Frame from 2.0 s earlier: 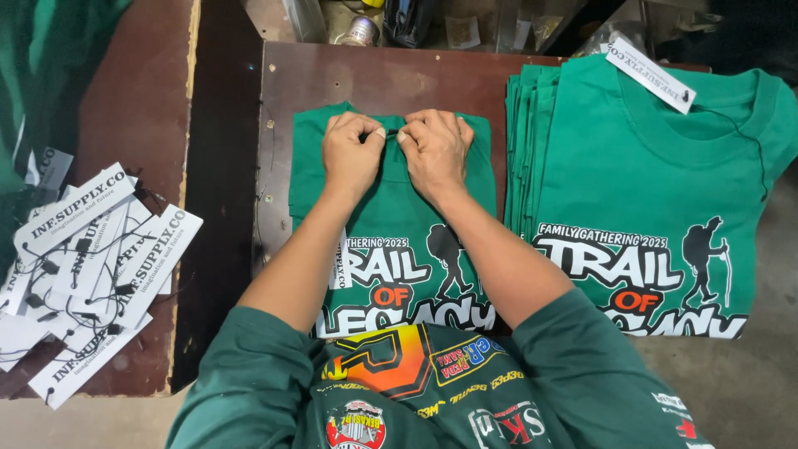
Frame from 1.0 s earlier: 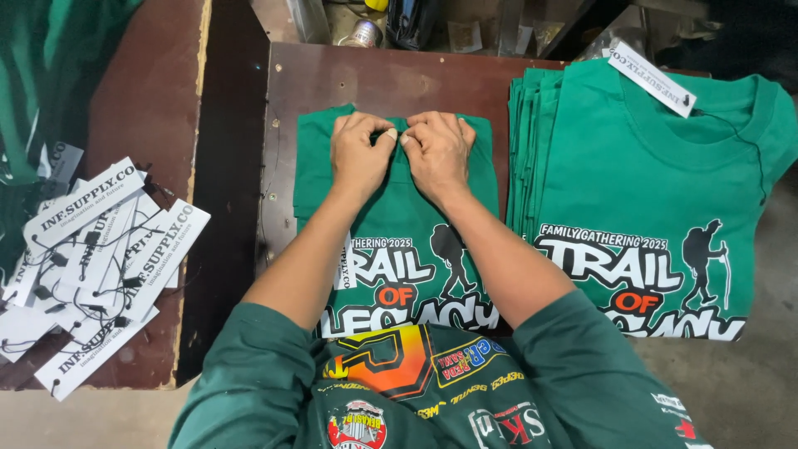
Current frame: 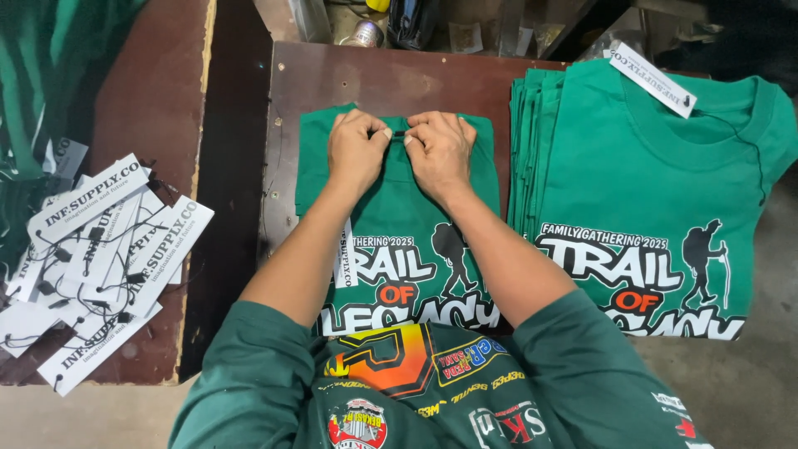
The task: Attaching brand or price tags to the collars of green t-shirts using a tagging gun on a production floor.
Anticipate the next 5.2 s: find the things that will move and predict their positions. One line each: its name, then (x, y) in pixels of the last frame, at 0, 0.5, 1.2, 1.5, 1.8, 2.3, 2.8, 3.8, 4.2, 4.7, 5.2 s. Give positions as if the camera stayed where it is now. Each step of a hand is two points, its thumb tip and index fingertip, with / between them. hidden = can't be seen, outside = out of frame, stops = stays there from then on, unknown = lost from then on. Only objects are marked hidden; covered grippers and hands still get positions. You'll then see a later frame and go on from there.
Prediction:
white hang tag with black string: (345, 253) (343, 255) (345, 253) (344, 251) (344, 252) (347, 259) (347, 258) (414, 173) stops
left hand: (386, 133)/(384, 135) (393, 134)/(390, 135) (391, 128)/(390, 135) (386, 132)/(386, 130) (386, 129)/(383, 133) (391, 134)/(389, 139) (392, 132)/(390, 136) (393, 136)/(394, 122) (381, 119)/(387, 119) (369, 107)/(366, 110) (353, 121)/(358, 119)
right hand: (405, 138)/(408, 141) (406, 137)/(406, 141) (402, 138)/(405, 142) (403, 137)/(406, 141) (402, 137)/(405, 142) (402, 136)/(406, 141) (403, 139)/(406, 142) (565, 135)/(573, 139) (545, 178)/(548, 187) stops

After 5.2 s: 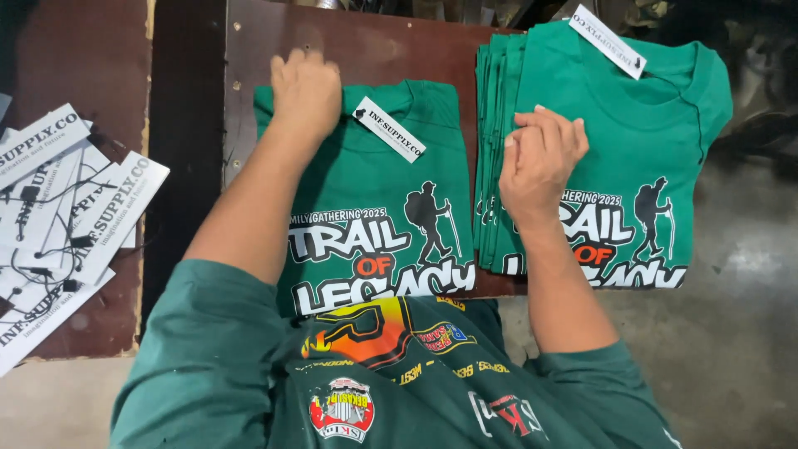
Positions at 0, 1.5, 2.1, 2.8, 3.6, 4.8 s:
folded green printed t-shirt: (368, 197) (364, 186) (355, 199) (350, 192) (511, 141) (561, 86)
white hang tag with black string: (389, 130) (389, 130) (389, 130) (389, 130) (439, 58) (589, 83)
left hand: (319, 83)/(324, 81) (374, 232)/(369, 229) (357, 281)/(362, 277) (327, 306)/(349, 273) (438, 268)/(479, 232) (616, 161)/(623, 83)
right hand: (515, 136)/(512, 144) (538, 218)/(507, 219) (454, 139)/(474, 110) (413, 130)/(440, 110) outside (659, 110)/(691, 70)

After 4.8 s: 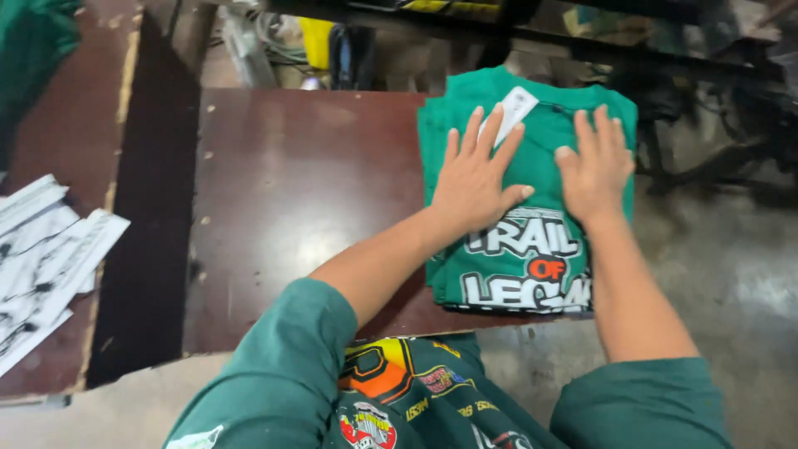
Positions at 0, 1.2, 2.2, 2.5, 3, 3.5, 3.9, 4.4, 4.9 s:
left hand: (525, 197)/(513, 132) outside outside outside outside outside outside outside outside
right hand: (561, 151)/(579, 117) outside outside outside outside outside outside outside outside

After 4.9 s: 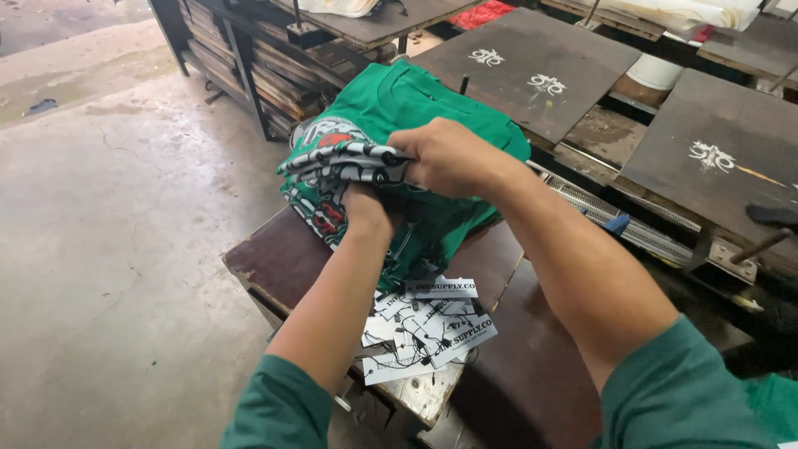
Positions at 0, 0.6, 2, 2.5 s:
small bundle of folded green t-shirts: (399, 131) (410, 139) (583, 391) (577, 398)
left hand: (362, 213)/(361, 191) (370, 240)/(380, 227) (517, 388)/(516, 379) (557, 412)/(543, 363)
right hand: (406, 171)/(398, 159) (418, 202)/(397, 154) outside (572, 448)/(593, 414)

